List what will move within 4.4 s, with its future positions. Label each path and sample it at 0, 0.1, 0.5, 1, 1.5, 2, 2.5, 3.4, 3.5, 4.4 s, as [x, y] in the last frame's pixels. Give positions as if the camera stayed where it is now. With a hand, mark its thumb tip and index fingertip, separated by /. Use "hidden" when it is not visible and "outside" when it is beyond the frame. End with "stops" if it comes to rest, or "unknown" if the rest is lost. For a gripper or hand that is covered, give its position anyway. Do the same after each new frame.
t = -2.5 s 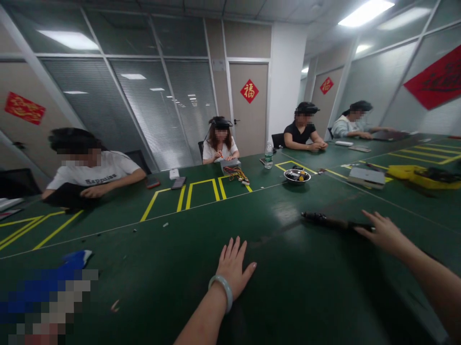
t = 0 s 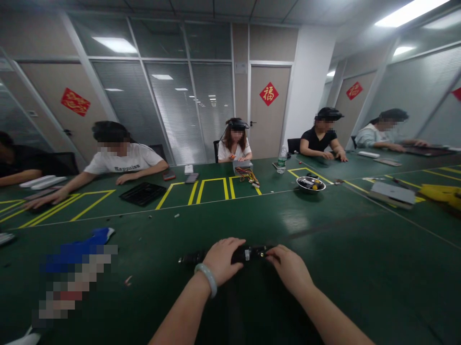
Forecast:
left hand: [241, 263]/[246, 244] [250, 263]/[253, 245] [253, 260]/[261, 254] [253, 265]/[260, 258] [254, 265]/[259, 260] [254, 264]/[259, 259] [256, 263]/[258, 260] [258, 260]/[258, 260] stops

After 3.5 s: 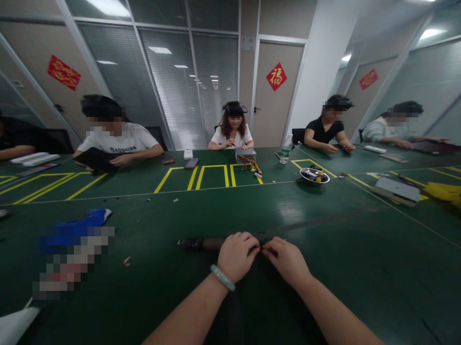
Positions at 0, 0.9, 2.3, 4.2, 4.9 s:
black corded electric screwdriver: [220, 245] [221, 245] [219, 244] [347, 233] [347, 233]
left hand: [258, 249]/[258, 248] [259, 248]/[258, 248] [258, 249]/[259, 243] [247, 256]/[254, 234] [254, 252]/[254, 234]
right hand: [267, 250]/[264, 251] [267, 248]/[264, 248] [268, 246]/[263, 247] [227, 267]/[218, 254] [290, 237]/[293, 218]

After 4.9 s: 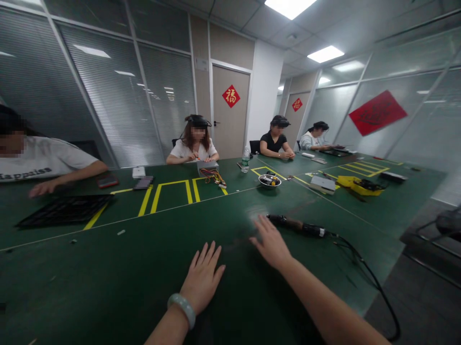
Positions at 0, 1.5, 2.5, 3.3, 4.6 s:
black corded electric screwdriver: [295, 225] [186, 270] [177, 276] stops
left hand: [222, 267]/[221, 248] [223, 258]/[222, 238] [218, 267]/[218, 259] [221, 268]/[223, 264] [220, 267]/[221, 264]
right hand: [254, 241]/[255, 223] [223, 268]/[219, 248] [241, 256]/[238, 255] [235, 262]/[234, 263] [229, 260]/[224, 260]

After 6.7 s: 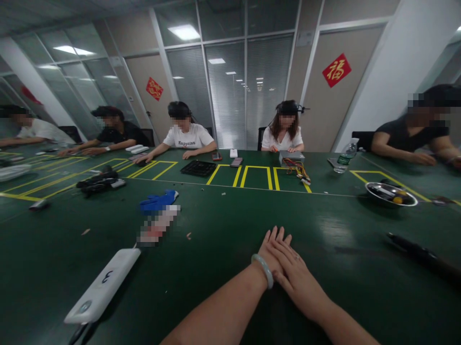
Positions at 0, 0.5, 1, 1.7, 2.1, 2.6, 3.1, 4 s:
black corded electric screwdriver: [434, 263] [434, 263] [434, 263] outside outside [387, 264] [267, 249] [270, 250]
left hand: [294, 261]/[294, 239] [296, 264]/[295, 239] [295, 263]/[295, 241] [301, 258]/[293, 236] [302, 259]/[293, 237] [310, 264]/[305, 236] [305, 257]/[307, 238] [306, 269]/[308, 261]
right hand: [273, 273]/[268, 247] [275, 273]/[271, 247] [278, 273]/[273, 247] outside outside [414, 295]/[419, 282] [295, 265]/[294, 239] [342, 260]/[340, 260]

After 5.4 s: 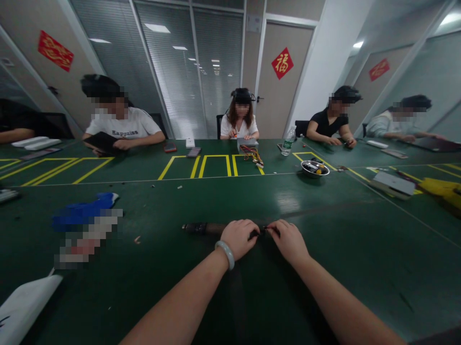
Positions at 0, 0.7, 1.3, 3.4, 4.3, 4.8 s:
black corded electric screwdriver: [221, 229] [220, 229] [221, 229] hidden [329, 212] [329, 212]

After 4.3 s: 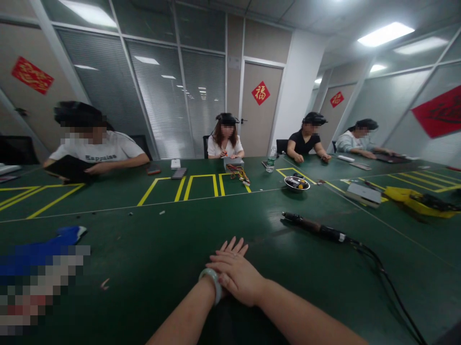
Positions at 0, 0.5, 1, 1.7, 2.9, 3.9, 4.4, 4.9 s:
black corded electric screwdriver: [314, 227] [314, 227] [313, 227] [300, 232] [216, 255] [212, 254] stops
right hand: [221, 279]/[210, 265] [324, 235]/[336, 222] [330, 236]/[334, 228] [318, 243]/[318, 233] [275, 261]/[274, 265] [262, 263]/[260, 263] [259, 265]/[257, 265] [258, 263]/[255, 260]

